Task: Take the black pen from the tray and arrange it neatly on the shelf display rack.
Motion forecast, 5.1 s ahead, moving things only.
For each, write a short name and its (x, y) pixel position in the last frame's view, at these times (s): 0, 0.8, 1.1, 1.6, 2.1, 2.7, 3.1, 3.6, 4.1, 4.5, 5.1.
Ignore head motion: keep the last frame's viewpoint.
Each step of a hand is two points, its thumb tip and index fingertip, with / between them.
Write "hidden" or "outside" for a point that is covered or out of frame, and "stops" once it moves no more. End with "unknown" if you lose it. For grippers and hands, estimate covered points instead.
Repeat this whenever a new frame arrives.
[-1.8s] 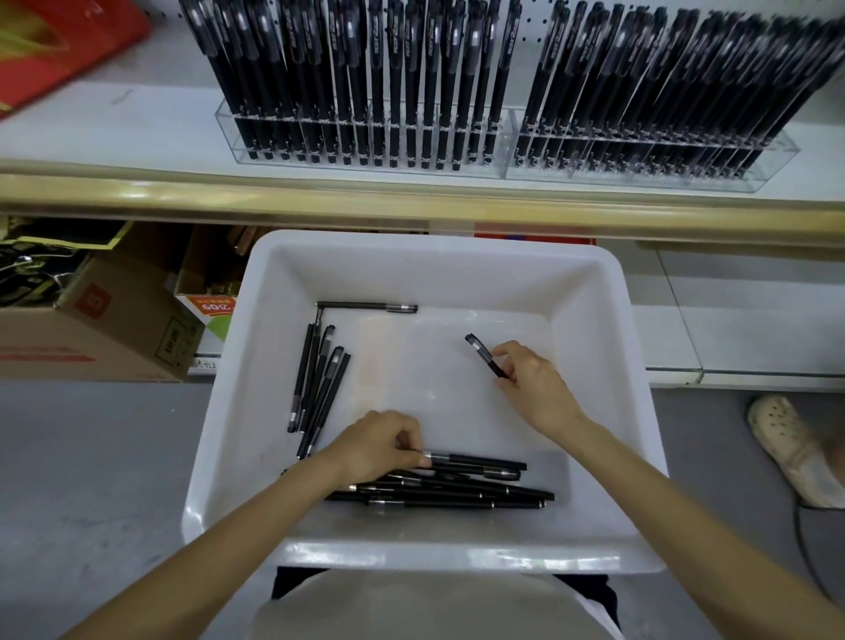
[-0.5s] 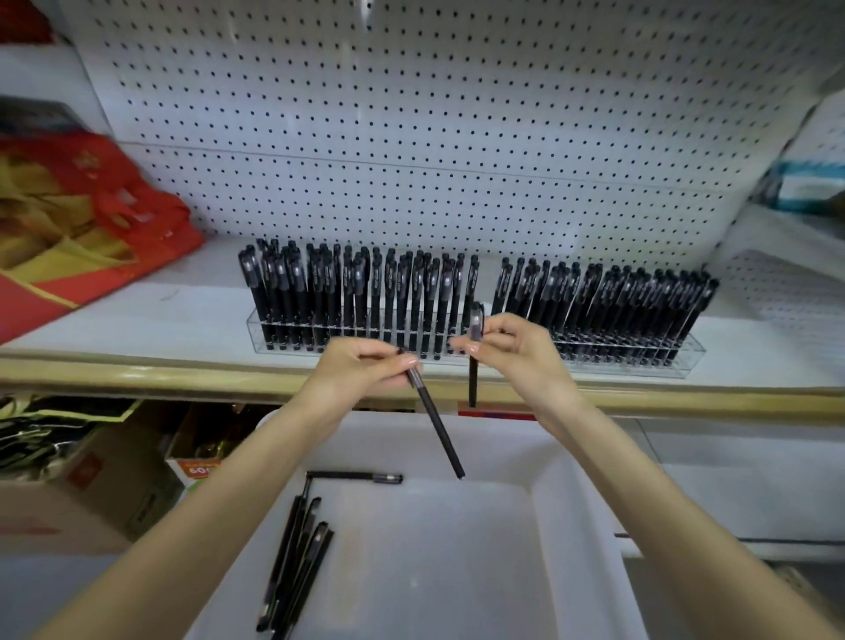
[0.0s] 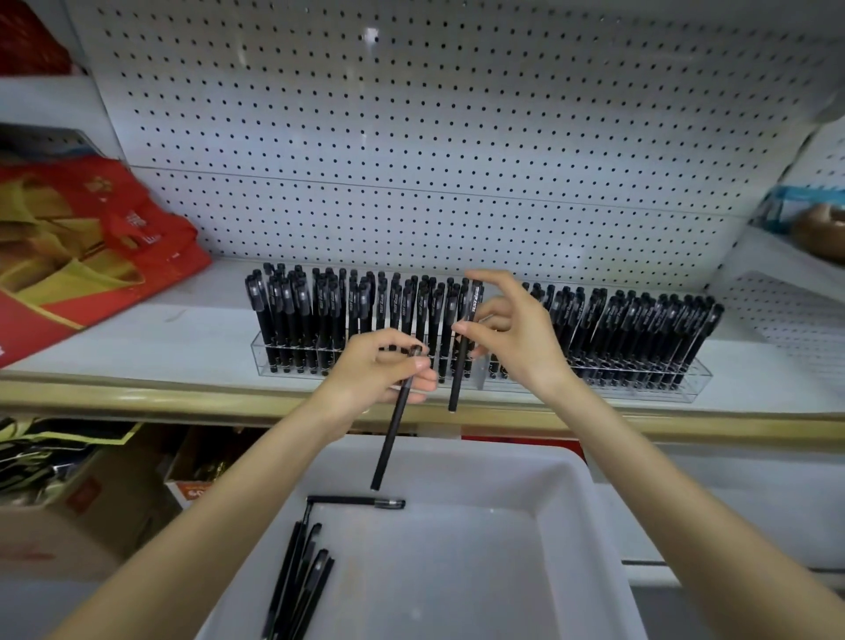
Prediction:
black gel pen: (463, 347) (476, 316) (473, 316) (468, 326) (474, 324) hidden hidden hidden hidden hidden hidden
black gel pen: (395, 420) (404, 397) (405, 403) (406, 395) (446, 388) (483, 334) (495, 300) (489, 311) (474, 330) stops
left hand: (424, 359)/(428, 354) (410, 352)/(411, 342) (413, 347)/(408, 339) (406, 344)/(406, 336) (436, 331)/(440, 323) (431, 340)/(436, 332) (435, 394)/(427, 366) (440, 391)/(428, 368) (446, 387)/(430, 365) (447, 386)/(434, 360) (398, 610)/(390, 582)
right hand: (454, 322)/(464, 270) (469, 301)/(492, 263) (466, 303)/(484, 264) (457, 325)/(469, 281) (453, 369)/(438, 376) (491, 328)/(488, 323) (492, 291)/(509, 261) (485, 301)/(502, 257) (470, 329)/(479, 285) (474, 334)/(485, 280) (466, 593)/(465, 557)

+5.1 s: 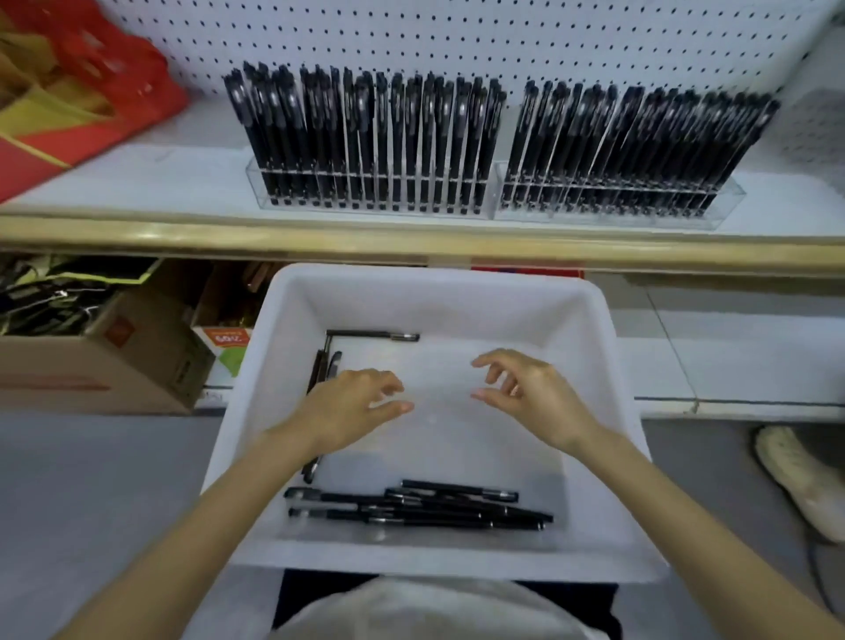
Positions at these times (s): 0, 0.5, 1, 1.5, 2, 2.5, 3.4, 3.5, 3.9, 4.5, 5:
black gel pen: (459, 490) (459, 490) (460, 504) (460, 510) (456, 501) (474, 389) (577, 152) (582, 117) (544, 123) (523, 142) (526, 135)
black gel pen: hidden hidden (351, 516) (361, 514) (351, 508) (376, 399) (437, 208) (438, 212) (443, 202) (445, 182) (483, 164)
left hand: (413, 403)/(405, 388) (391, 523)/(379, 509) (371, 529)/(377, 509) (378, 511)/(381, 504) (376, 509)/(381, 502) (383, 372)/(376, 377) (404, 191)/(379, 186) (404, 198)/(383, 198) (406, 216)/(405, 215) (413, 217)/(415, 211) (449, 208)/(448, 200)
right hand: (473, 391)/(473, 365) (467, 509)/(475, 493) (461, 507)/(474, 506) (460, 516)/(477, 516) (457, 522)/(469, 513) (494, 397)/(482, 398) (592, 117)/(625, 71) (585, 90)/(633, 44) (538, 103)/(572, 59) (521, 138)/(540, 84) (546, 123)/(544, 102)

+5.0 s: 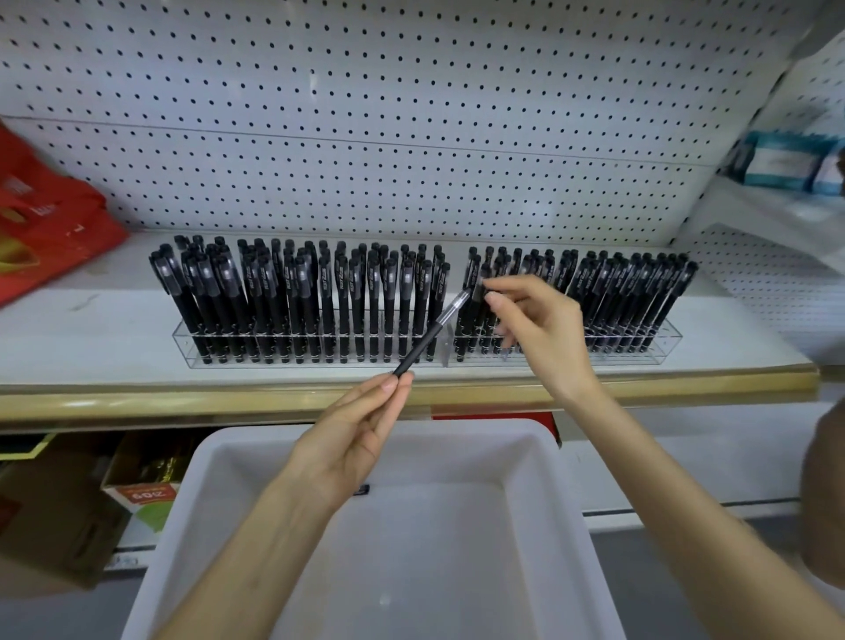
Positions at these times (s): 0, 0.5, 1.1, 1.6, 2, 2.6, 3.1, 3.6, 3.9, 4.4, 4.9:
black gel pen: (430, 335) (480, 354) (525, 304) (518, 280) (512, 275) (491, 305) (494, 308) hidden hidden hidden hidden
left hand: (396, 388)/(396, 375) (447, 390)/(452, 384) (459, 359)/(461, 337) (462, 369)/(452, 314) (463, 364)/(451, 315) (466, 363)/(452, 317) (458, 376)/(447, 333) (374, 628)/(371, 602) outside outside outside
right hand: (490, 297)/(486, 277) (494, 319)/(495, 310) (537, 280)/(570, 243) (523, 267)/(549, 232) (514, 262)/(535, 224) (492, 301)/(501, 261) (503, 304)/(513, 251) (445, 627)/(441, 578) outside outside outside

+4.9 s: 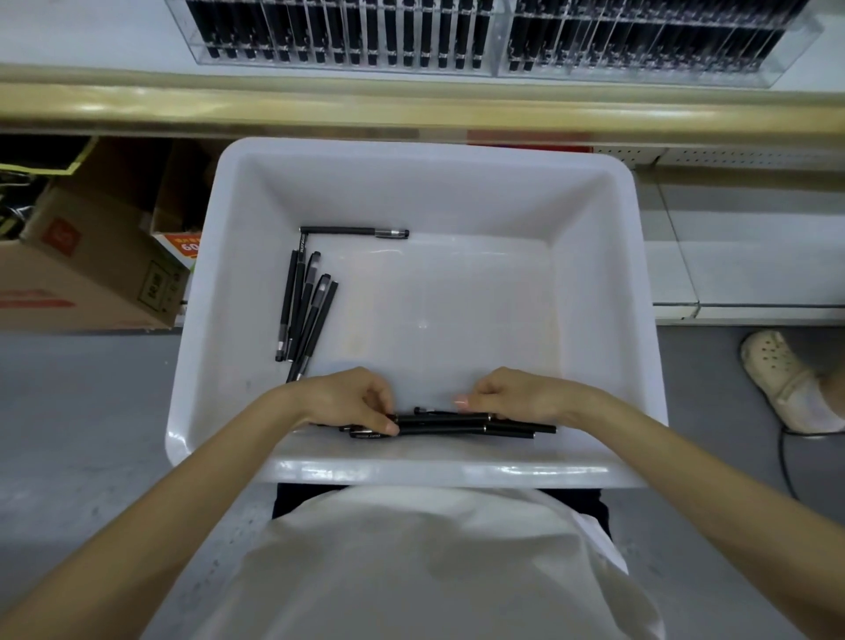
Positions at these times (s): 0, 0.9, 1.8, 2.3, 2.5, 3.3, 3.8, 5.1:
black gel pen: (475, 414) (474, 402) (654, 65) outside outside outside hidden hidden
black gel pen: (409, 421) (353, 315) (515, 79) (526, 15) (521, 25) (508, 21) (539, 8) outside
left hand: (398, 430)/(392, 420) (334, 287)/(343, 294) (529, 14)/(527, 1) outside outside outside outside (535, 63)/(511, 36)
right hand: (454, 403)/(486, 411) (448, 400)/(465, 406) (633, 34)/(636, 3) outside outside outside outside outside

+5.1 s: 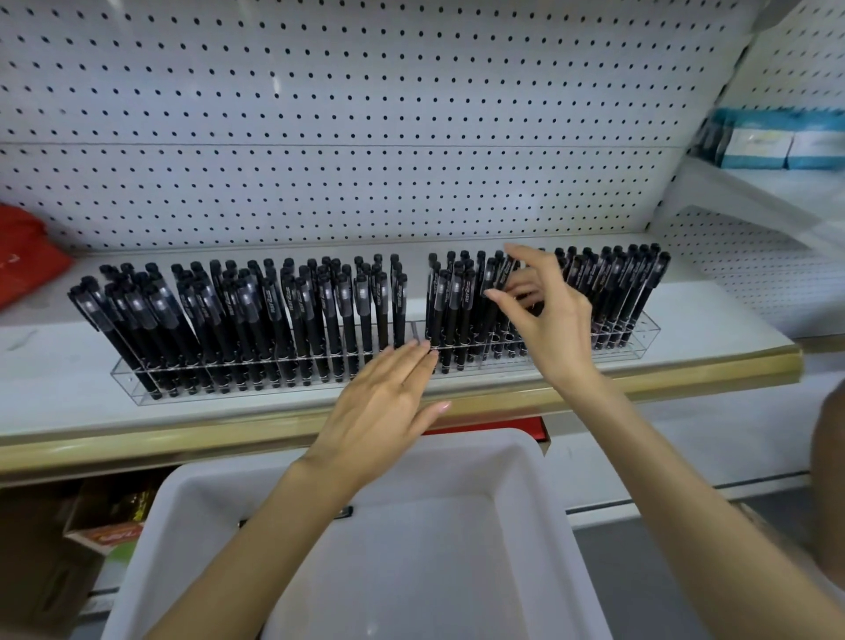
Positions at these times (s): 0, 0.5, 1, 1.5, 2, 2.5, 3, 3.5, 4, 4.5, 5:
black gel pen: (492, 301) (480, 314) (489, 315) hidden hidden hidden hidden hidden hidden hidden hidden
black gel pen: hidden hidden hidden outside outside outside outside (449, 594) (514, 395) (539, 311) (533, 291)
black gel pen: hidden hidden hidden outside outside outside outside (350, 626) (457, 400) (469, 365) (460, 365)
left hand: (444, 400)/(423, 362) (445, 400)/(429, 361) (434, 416)/(430, 356) outside/(346, 613) outside outside outside (336, 609)/(339, 604) (436, 375)/(420, 347) (478, 331)/(467, 306) (466, 333)/(455, 305)
right hand: (491, 288)/(513, 244) (479, 306)/(487, 264) (488, 312)/(502, 256) (420, 605)/(415, 548) outside outside outside (436, 574)/(419, 583) (500, 377)/(491, 371) (530, 289)/(553, 218) (529, 267)/(564, 229)

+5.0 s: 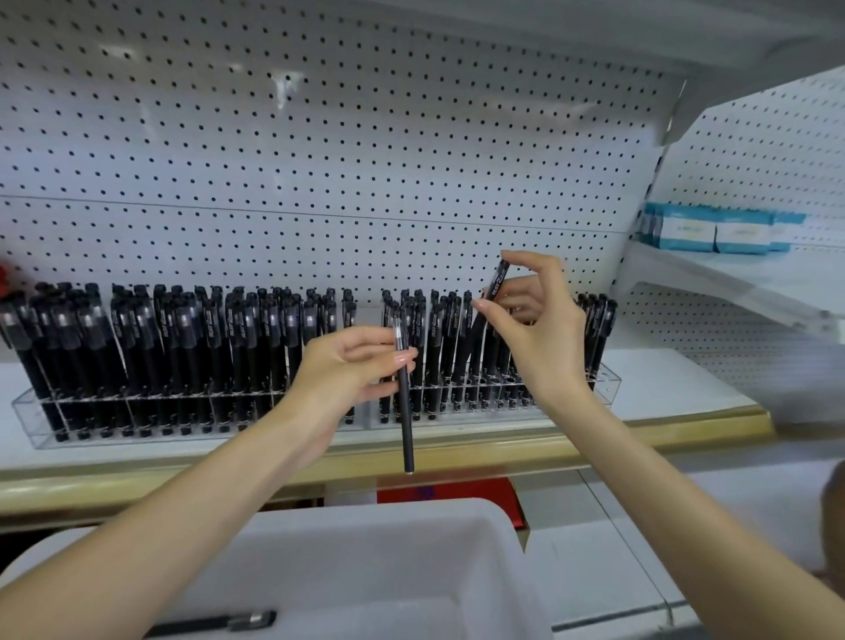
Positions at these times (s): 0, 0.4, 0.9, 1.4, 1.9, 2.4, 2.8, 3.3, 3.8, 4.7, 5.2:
black gel pen: (481, 321) (463, 347) (453, 353) hidden hidden hidden hidden hidden hidden hidden hidden
black gel pen: (404, 393) (409, 404) (409, 409) (422, 399) (458, 406) (500, 311) (481, 337) (470, 356) (473, 353) hidden hidden
left hand: (409, 355)/(403, 335) (416, 365)/(408, 343) (414, 366)/(406, 346) (407, 345)/(410, 339) (439, 342)/(451, 334) (430, 436)/(428, 401) (428, 438)/(424, 408) (425, 440)/(422, 422) (422, 444)/(415, 428) outside outside
right hand: (475, 297)/(505, 258) (452, 334)/(469, 295) (445, 342)/(455, 302) (454, 350)/(453, 343) (450, 388)/(444, 395) (493, 303)/(521, 237) (477, 318)/(492, 271) (463, 346)/(475, 300) (469, 349)/(479, 289) outside/(218, 615) outside/(228, 622)

